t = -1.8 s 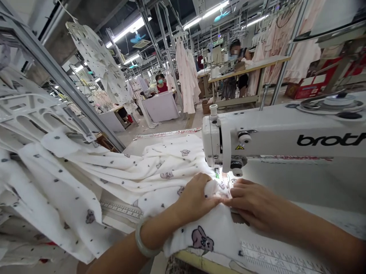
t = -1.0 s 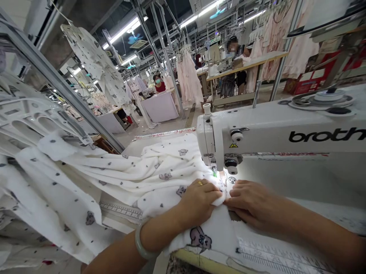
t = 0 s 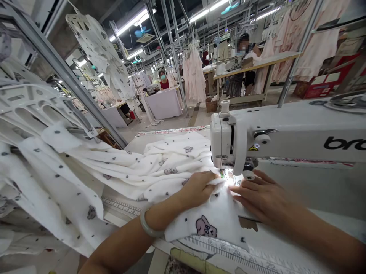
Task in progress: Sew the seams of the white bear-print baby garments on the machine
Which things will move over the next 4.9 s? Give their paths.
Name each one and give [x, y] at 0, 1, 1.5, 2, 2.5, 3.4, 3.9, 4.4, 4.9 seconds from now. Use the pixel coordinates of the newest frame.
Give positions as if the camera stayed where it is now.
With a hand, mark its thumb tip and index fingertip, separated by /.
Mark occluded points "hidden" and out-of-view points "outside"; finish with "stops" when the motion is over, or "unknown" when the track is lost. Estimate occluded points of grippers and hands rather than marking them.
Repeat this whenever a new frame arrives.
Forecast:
white bear-print garment: [174, 175] [173, 173] [171, 171] [171, 171] [171, 169] [172, 166] stops
left hand: [212, 185]/[219, 187] [216, 191]/[221, 190] [205, 193]/[213, 187] [219, 216]/[228, 212] [217, 203]/[225, 200] [218, 194]/[226, 194] [220, 196]/[224, 198] [220, 192]/[221, 191] [221, 192]/[222, 194]
right hand: [238, 195]/[230, 194] [235, 196]/[227, 189] [235, 219]/[224, 221] [240, 244]/[244, 251] [239, 238]/[227, 234] [238, 213]/[223, 206] [234, 211]/[239, 222] [233, 208]/[229, 208] [234, 206]/[231, 208]

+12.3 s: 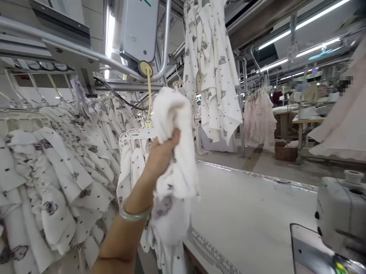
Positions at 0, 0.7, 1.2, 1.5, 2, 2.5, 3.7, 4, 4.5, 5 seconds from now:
small white bear-print fabric piece: [174, 160] outside [241, 269] [240, 257] [259, 254] [261, 246] [261, 242] [259, 242] [255, 235] [254, 235]
left hand: [189, 134]/[184, 136] [241, 204]/[253, 203] [247, 232]/[253, 238] [274, 256]/[286, 246] outside outside outside outside outside outside

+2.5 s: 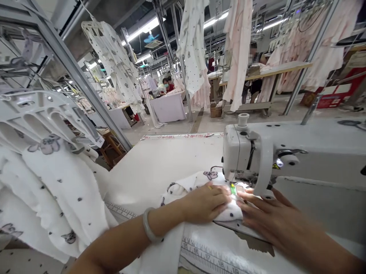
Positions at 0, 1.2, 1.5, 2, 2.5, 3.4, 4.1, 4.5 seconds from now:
small white bear-print fabric piece: [189, 199] [187, 198] [187, 197] [185, 192] [184, 192] [185, 187] [182, 187] [170, 215]
left hand: [228, 207]/[232, 204] [232, 214]/[238, 211] [232, 216]/[237, 213] [228, 206]/[235, 203] [229, 202]/[235, 203] [223, 197]/[230, 194] [220, 193]/[230, 193] [197, 162]/[200, 160]
right hand: [244, 219]/[236, 210] [249, 225]/[250, 230] [245, 217]/[235, 201] [247, 219]/[235, 209] [246, 216]/[233, 209] [245, 218]/[233, 200] [249, 214]/[238, 202] [248, 212]/[238, 199]

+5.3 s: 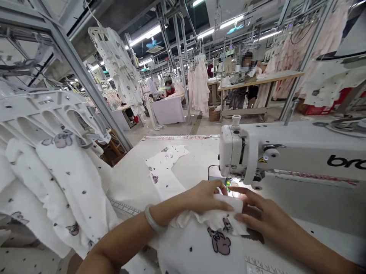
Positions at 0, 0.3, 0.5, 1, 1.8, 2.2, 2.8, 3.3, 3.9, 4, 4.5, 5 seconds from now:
small white bear-print fabric piece: [186, 217] [187, 218] [187, 217] [186, 208] [189, 209] [190, 209] [190, 204] [190, 202] [191, 201] [190, 200] [189, 192] [188, 194]
left hand: [234, 211]/[226, 198] [224, 196]/[219, 189] [222, 203]/[227, 197] [219, 202]/[230, 200] [218, 200]/[229, 198] [219, 200]/[231, 198] [219, 197]/[229, 198] [222, 203]/[226, 202] [218, 200]/[226, 204] [218, 201]/[228, 204] [214, 190]/[226, 189] [219, 188]/[222, 181]
right hand: [236, 211]/[228, 188] [239, 211]/[230, 193] [238, 215]/[226, 205] [240, 208]/[226, 200] [238, 205]/[226, 194] [241, 209]/[229, 204] [245, 202]/[236, 202] [241, 208]/[232, 207] [244, 203]/[235, 205] [244, 203]/[235, 205] [242, 203]/[237, 194] [244, 202]/[238, 189]

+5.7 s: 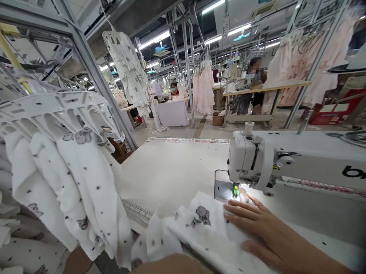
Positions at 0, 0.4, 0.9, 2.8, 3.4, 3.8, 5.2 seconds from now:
small white bear-print fabric piece: [200, 232] [219, 236] [211, 233] [210, 210] [210, 210] hidden hidden
large white bear-print garment panel: [116, 186] [116, 186] [116, 186] [105, 223] [153, 212] [184, 205] [188, 215]
right hand: [242, 248]/[223, 217] [248, 230]/[236, 216] [245, 224]/[232, 206] unknown

